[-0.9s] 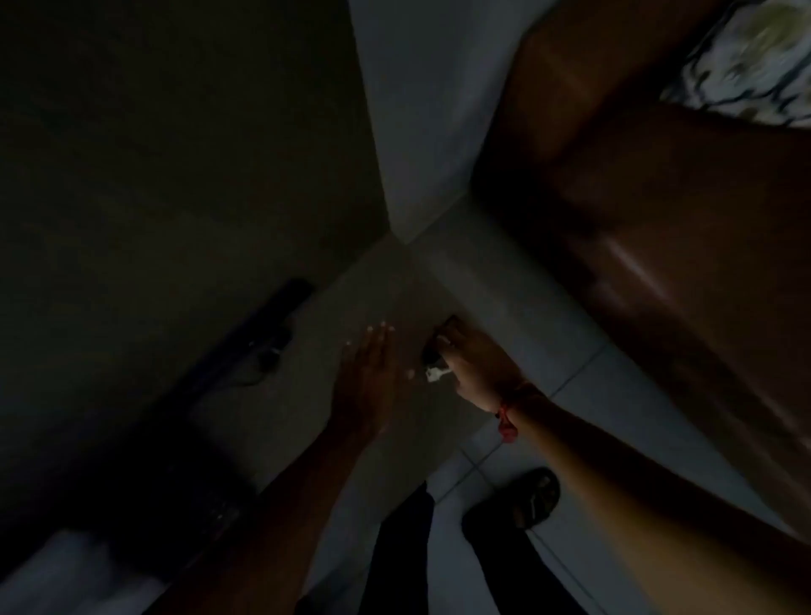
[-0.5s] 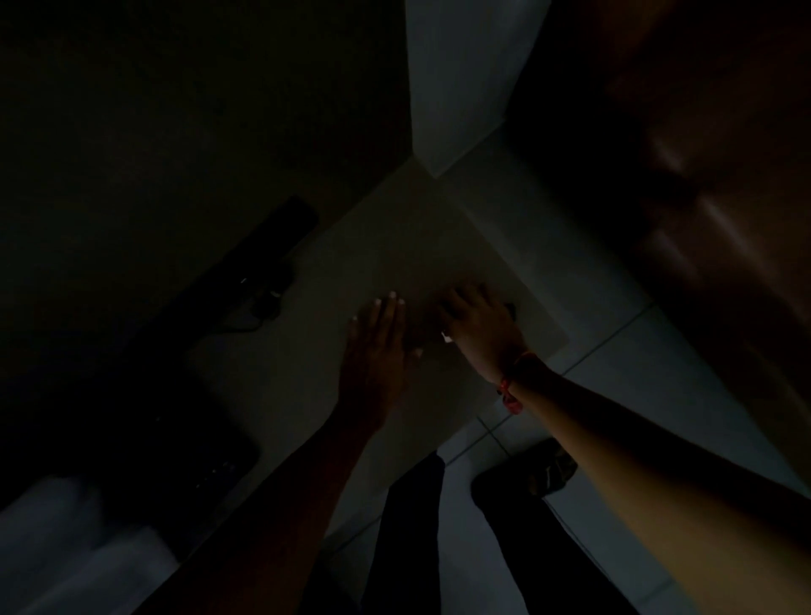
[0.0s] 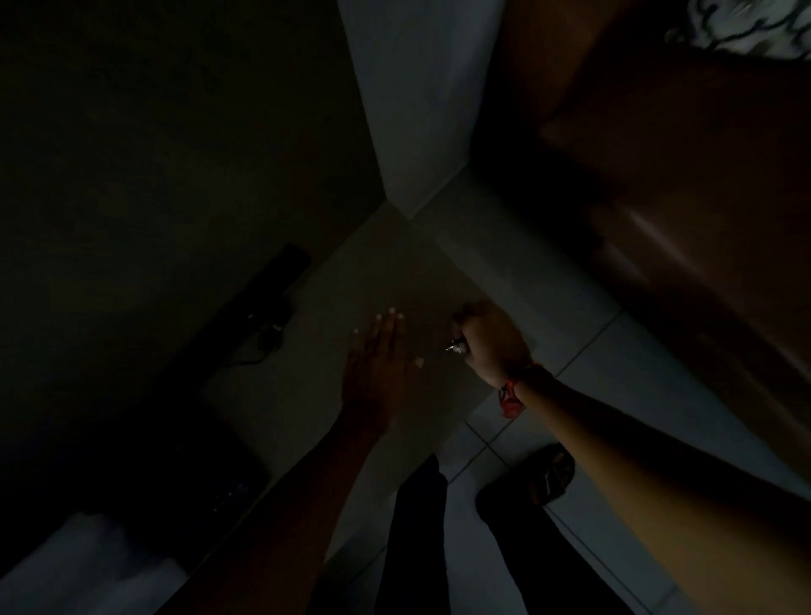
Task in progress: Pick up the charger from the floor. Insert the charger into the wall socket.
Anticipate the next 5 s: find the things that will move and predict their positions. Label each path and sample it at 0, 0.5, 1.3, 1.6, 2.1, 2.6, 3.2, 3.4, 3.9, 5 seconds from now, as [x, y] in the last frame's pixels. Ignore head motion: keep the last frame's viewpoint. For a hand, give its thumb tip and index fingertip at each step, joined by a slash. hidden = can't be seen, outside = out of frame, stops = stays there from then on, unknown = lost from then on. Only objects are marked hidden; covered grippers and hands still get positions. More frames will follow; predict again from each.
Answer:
keys with black key tag: [457, 345] [765, 85] hidden hidden hidden hidden hidden hidden hidden hidden
left hand: [417, 354]/[396, 312] [552, 78]/outside unknown
right hand: [465, 340]/[461, 332] [763, 76]/[804, 32] unknown

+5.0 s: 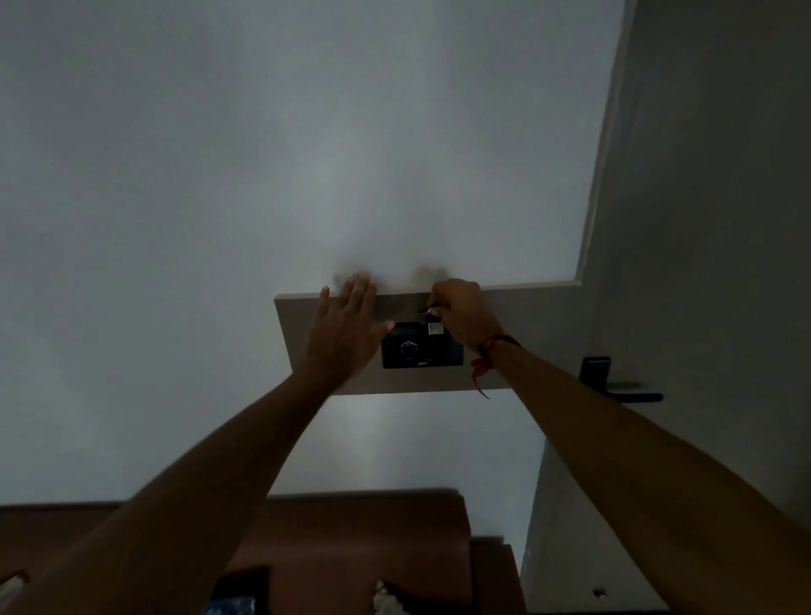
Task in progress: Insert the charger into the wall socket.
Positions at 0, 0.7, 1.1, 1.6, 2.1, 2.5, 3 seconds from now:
right hand: [441, 311]/[435, 309] [419, 312]/[427, 313] [415, 310]/[419, 308] [431, 325]/[427, 314] [440, 317]/[432, 310] [434, 322]/[439, 315] [434, 330]/[431, 316]

